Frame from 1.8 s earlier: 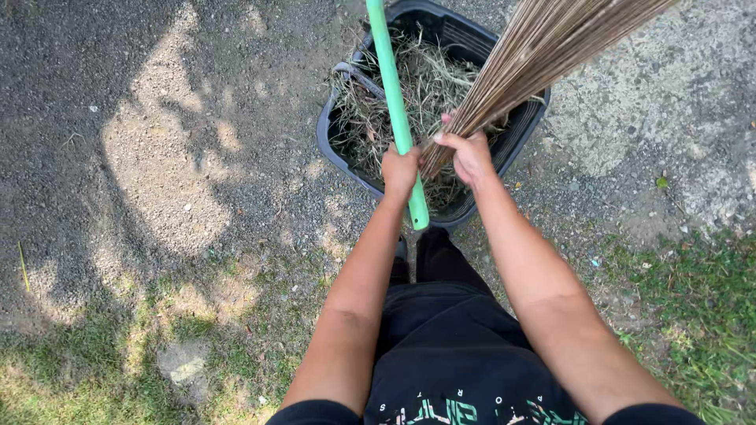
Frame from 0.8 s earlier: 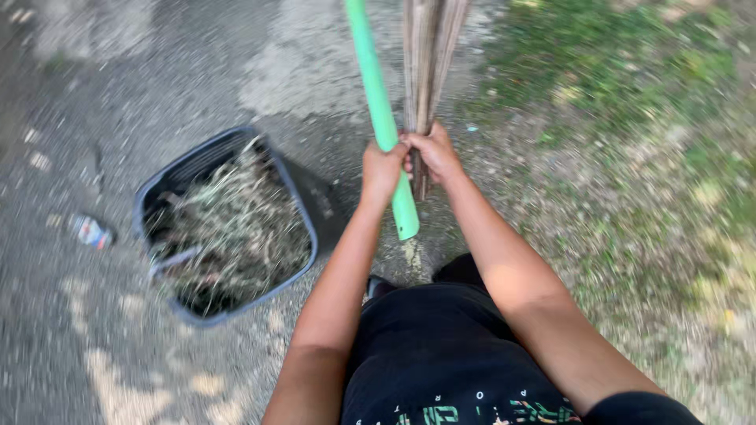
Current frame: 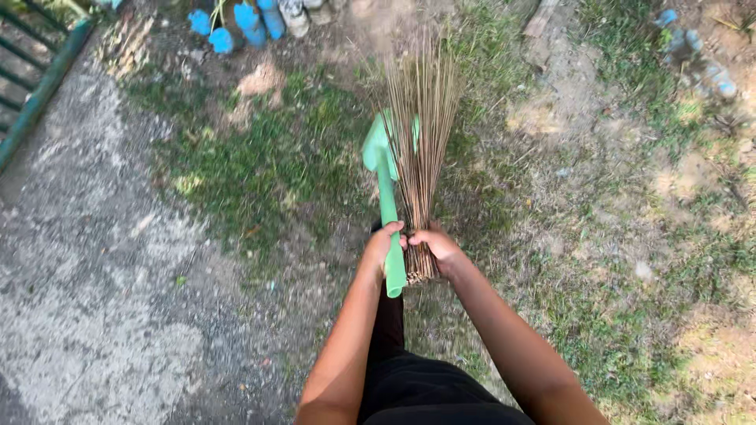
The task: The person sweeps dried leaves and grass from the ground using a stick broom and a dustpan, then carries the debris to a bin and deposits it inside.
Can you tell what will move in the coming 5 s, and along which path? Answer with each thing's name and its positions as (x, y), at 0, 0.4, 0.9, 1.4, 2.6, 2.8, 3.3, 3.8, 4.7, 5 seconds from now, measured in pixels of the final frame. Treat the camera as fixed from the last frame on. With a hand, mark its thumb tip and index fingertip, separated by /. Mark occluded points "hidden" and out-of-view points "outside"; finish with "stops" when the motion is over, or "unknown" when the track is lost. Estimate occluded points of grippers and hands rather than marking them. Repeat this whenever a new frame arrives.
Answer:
green plastic dustpan: (384, 171) (427, 63) outside outside outside outside outside outside outside outside
brown stick broom: (421, 159) (457, 40) outside outside outside outside outside outside outside outside
left hand: (400, 223)/(402, 232) (439, 105)/(437, 113) outside outside outside outside outside outside outside outside
right hand: (413, 242)/(407, 233) (451, 109)/(445, 105) outside outside outside outside outside outside outside outside

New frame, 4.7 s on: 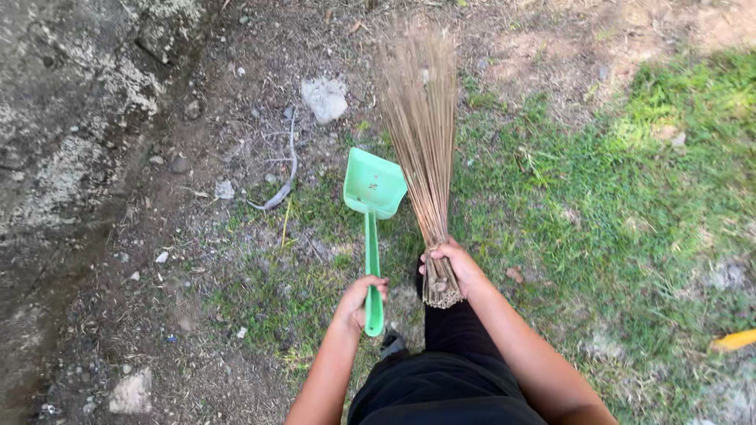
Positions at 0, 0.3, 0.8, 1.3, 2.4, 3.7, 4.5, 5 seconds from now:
green plastic dustpan: (372, 207) (370, 115) outside outside outside outside outside outside
brown stick broom: (425, 159) (447, 61) outside outside outside outside outside outside
left hand: (381, 279)/(382, 279) (384, 182)/(379, 184) (350, 34)/(346, 35) outside outside outside outside outside
right hand: (434, 254)/(429, 240) (454, 136)/(447, 145) (430, 11)/(428, 21) outside outside outside outside outside

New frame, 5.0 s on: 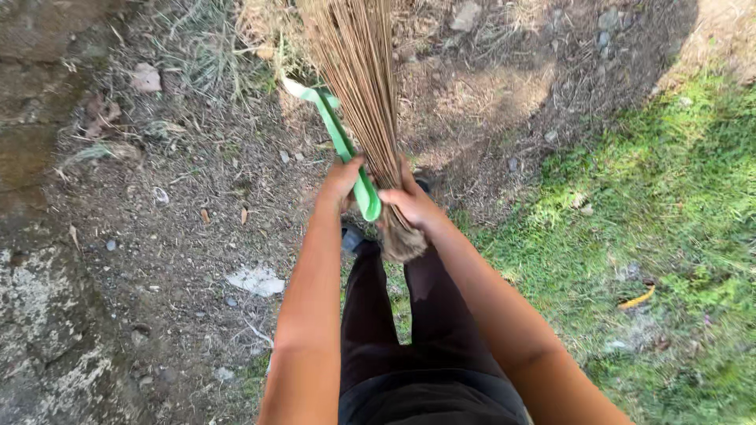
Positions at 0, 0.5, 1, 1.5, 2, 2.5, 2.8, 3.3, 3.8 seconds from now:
green plastic dustpan: (321, 104) (353, 81) (336, 36) (353, 44) (361, 55) (364, 55) (370, 40) (363, 55) (373, 41)
brown stick broom: (369, 100) (411, 27) outside (384, 39) (415, 85) (411, 82) (413, 25) (416, 55) (412, 19)
rounded gray-brown stone: (465, 15) (465, 15) (465, 15) (465, 15) (456, 20) (462, 33) (439, 64) (471, 63) (506, 62)
clump of dried grass and leaves: (278, 33) (288, 21) (290, 7) (310, 42) (320, 48) (319, 53) (313, 38) (313, 51) (306, 18)
left hand: (363, 159)/(359, 159) (408, 115)/(407, 108) (447, 134)/(441, 115) (435, 93)/(452, 94) (491, 96)/(493, 96) (493, 99)/(493, 98) (483, 87)/(487, 89) (486, 105)/(487, 104) (499, 91)/(502, 94)
right hand: (388, 194)/(400, 160) (448, 118)/(443, 79) (458, 72)/(453, 31) (425, 56)/(427, 71) (458, 38)/(469, 4) (460, 34)/(461, 20) (488, 43)/(482, 47) (442, 71)/(433, 61) (509, 64)/(505, 71)

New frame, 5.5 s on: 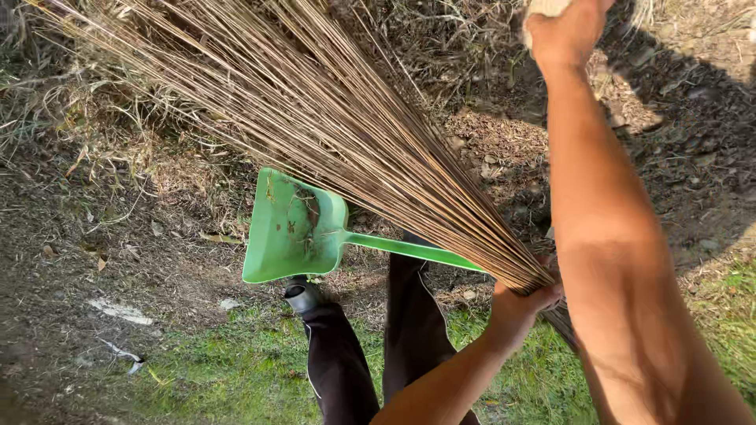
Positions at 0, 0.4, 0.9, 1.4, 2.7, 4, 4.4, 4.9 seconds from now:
green plastic dustpan: (317, 233) (285, 281) (205, 367) outside outside outside outside (36, 382)
brown stick broom: (331, 130) (315, 190) (217, 347) outside (489, 378) (510, 374) (282, 408) outside
angular beige stone: (543, 17) (578, 242) (544, 333) stops
clump of dried grass and leaves: (177, 124) (177, 124) (177, 124) (177, 124) (177, 124) (177, 124) (168, 208) (98, 335)
left hand: (557, 287)/(551, 266) (473, 378)/(470, 361) outside/(302, 413) outside outside outside/(10, 419) outside outside/(44, 419)
right hand: (530, 39)/(570, 0) (506, 250)/(530, 258) outside outside (449, 420)/(431, 406) outside/(465, 407) outside outside

